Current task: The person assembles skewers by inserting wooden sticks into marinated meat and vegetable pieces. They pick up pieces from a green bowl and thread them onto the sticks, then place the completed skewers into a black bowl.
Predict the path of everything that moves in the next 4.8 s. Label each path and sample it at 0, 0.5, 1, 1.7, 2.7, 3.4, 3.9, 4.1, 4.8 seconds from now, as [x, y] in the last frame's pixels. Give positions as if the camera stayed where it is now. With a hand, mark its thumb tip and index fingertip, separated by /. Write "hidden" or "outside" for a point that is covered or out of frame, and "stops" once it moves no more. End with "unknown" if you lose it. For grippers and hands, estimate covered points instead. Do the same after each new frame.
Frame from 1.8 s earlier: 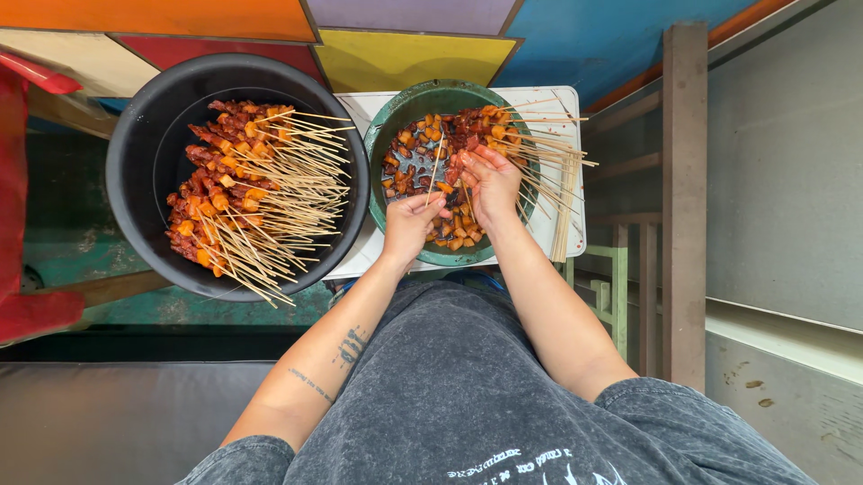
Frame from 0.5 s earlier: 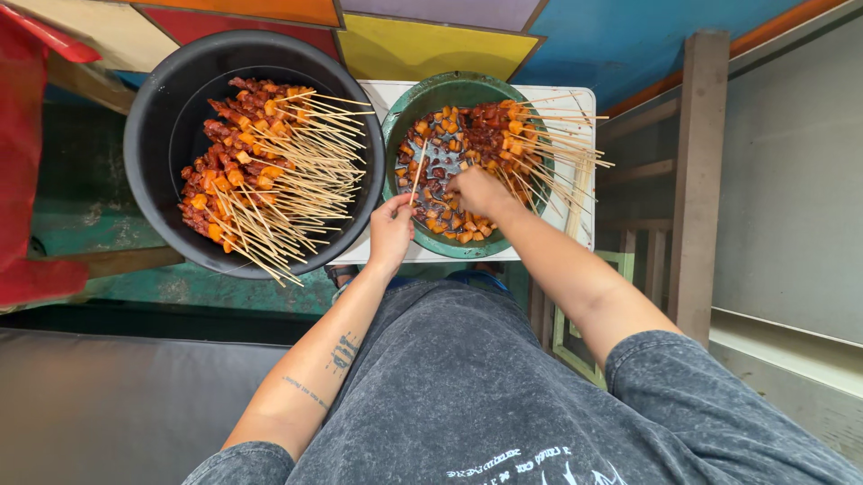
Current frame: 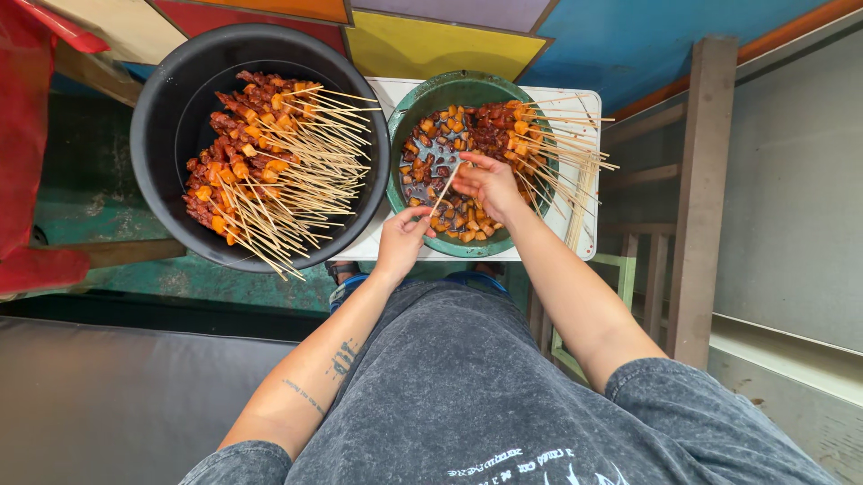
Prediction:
wooden skewer stick: [442, 193] [457, 194] [468, 196] [445, 157] [434, 174] [449, 187] [447, 187] [443, 191] [459, 191]
orange food cube: [461, 163] [477, 165] [484, 169] [442, 168] [430, 186] [442, 201] [440, 203] [437, 204] [451, 207]
marinated meat piece: hidden hidden hidden hidden [474, 173] [464, 161] [482, 164] [481, 162] [476, 155]
left hand: [429, 219]/[433, 211] [441, 220]/[446, 212] [455, 215]/[462, 214] [436, 182]/[440, 179] [424, 200]/[429, 197] [437, 212]/[441, 208] [435, 215]/[439, 212] [431, 218]/[435, 215] [444, 218]/[449, 216]
right hand: [463, 170]/[461, 159] [490, 153]/[490, 145] [492, 161]/[488, 150] [482, 186]/[469, 174] [477, 183]/[471, 176] [473, 160]/[477, 158] [485, 160]/[485, 154] [481, 163]/[482, 161] [496, 149]/[491, 151]

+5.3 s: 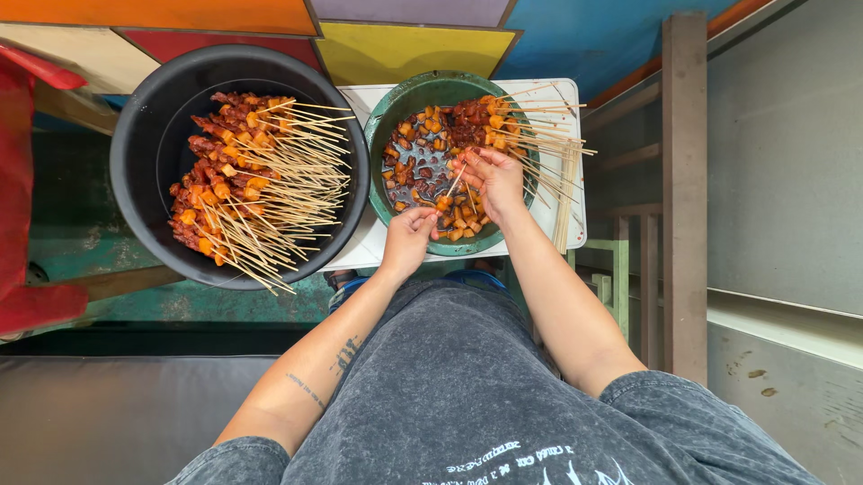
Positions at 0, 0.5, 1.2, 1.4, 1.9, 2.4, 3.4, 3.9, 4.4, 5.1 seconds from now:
orange food cube: [444, 203] [445, 198] [447, 195] [443, 186] [442, 193] [441, 201] [442, 197] [441, 195] [448, 192] [449, 187]
marinated meat piece: [458, 164] [457, 160] [452, 174] [445, 172] [447, 178] [447, 187] [447, 183] [445, 182] [451, 179] hidden
left hand: [435, 218]/[442, 215] [442, 211]/[450, 216] [444, 207]/[451, 207] [439, 197]/[447, 198] [438, 205]/[445, 205] [435, 212]/[442, 213] [436, 207]/[444, 209] [437, 205]/[447, 207] [446, 204]/[455, 205] [448, 197]/[457, 200]
right hand: [473, 154]/[468, 151] [468, 147]/[462, 149] [461, 154]/[454, 159] [450, 166]/[444, 169] [470, 148]/[465, 152] [472, 144]/[466, 136] [469, 134]/[461, 136] [463, 138]/[457, 147] [458, 139]/[450, 146] [459, 136]/[450, 144]

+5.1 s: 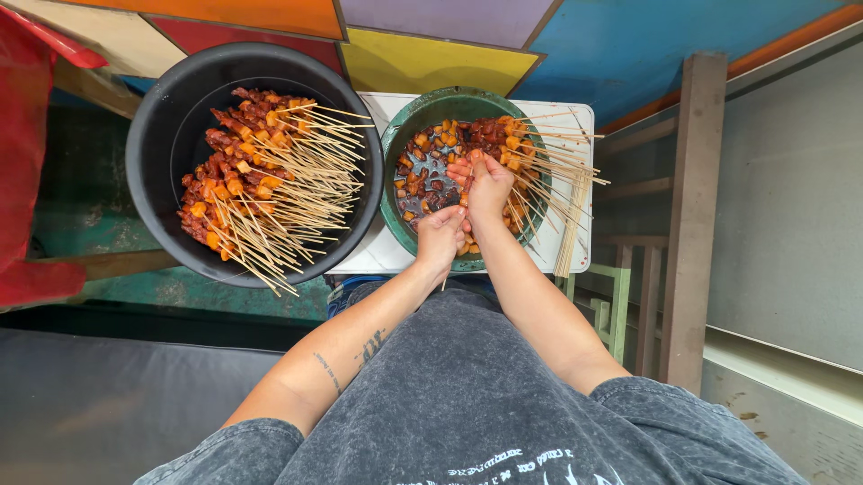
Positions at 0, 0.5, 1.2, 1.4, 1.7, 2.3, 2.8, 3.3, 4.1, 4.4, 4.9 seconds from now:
wooden skewer stick: [465, 195] [466, 194] [460, 194] [460, 191] [447, 184] [448, 191] [435, 186] [420, 190] [457, 205] stops
orange food cube: [464, 199] [465, 198] [460, 195] [460, 192] [447, 186] [448, 191] [434, 187] [419, 194] [452, 211] stops
marinated meat piece: hidden hidden hidden hidden [448, 174] [451, 178] [437, 174] [424, 179] [460, 199] stops
marinated meat strip: [469, 163] [473, 160] [461, 170] [462, 170] [452, 158] [454, 163] [442, 161] [430, 164] [469, 185] stops
left hand: [463, 209]/[470, 214] [463, 209]/[470, 211] [458, 205]/[466, 211] [457, 205]/[464, 206] [443, 196]/[450, 197] [444, 207]/[451, 209] [432, 202]/[440, 199] [417, 207]/[423, 208] [446, 222]/[452, 225] [449, 223]/[457, 223] [452, 219]/[458, 220]
right hand: [478, 151]/[468, 157] [489, 143]/[478, 150] [474, 154]/[463, 162] [471, 155]/[460, 162] [455, 167]/[447, 169] [460, 162]/[450, 165] [456, 159]/[447, 163] [440, 192]/[438, 184] [492, 156]/[485, 154] [490, 161]/[486, 160] [488, 166]/[480, 170]

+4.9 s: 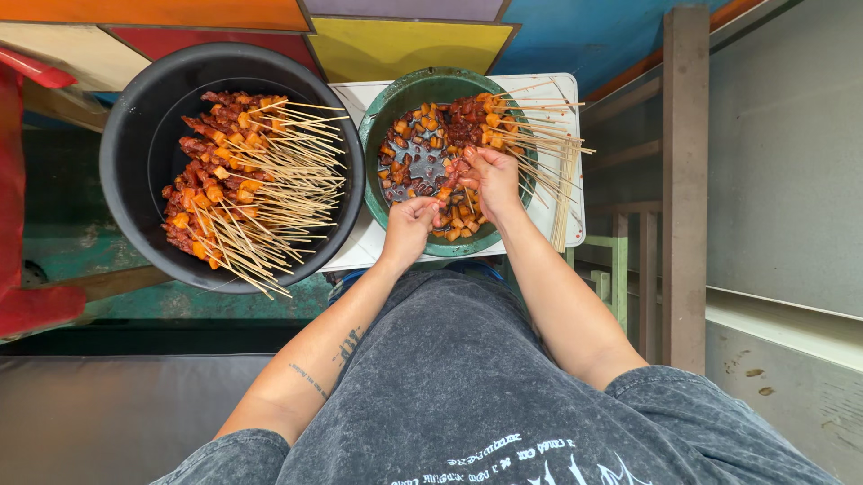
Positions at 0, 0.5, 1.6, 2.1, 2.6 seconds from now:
small bunch of meat skewers: [495, 125] [495, 125] [482, 140] [485, 139] [482, 132]
left hand: [438, 205]/[445, 205] [437, 200]/[446, 202] [438, 199]/[440, 194] [462, 180]/[457, 177] [472, 175]/[470, 180]
right hand: [469, 148]/[462, 153] [465, 155]/[456, 156] [456, 136]/[472, 90] [479, 189]/[510, 105] [494, 182]/[511, 113]

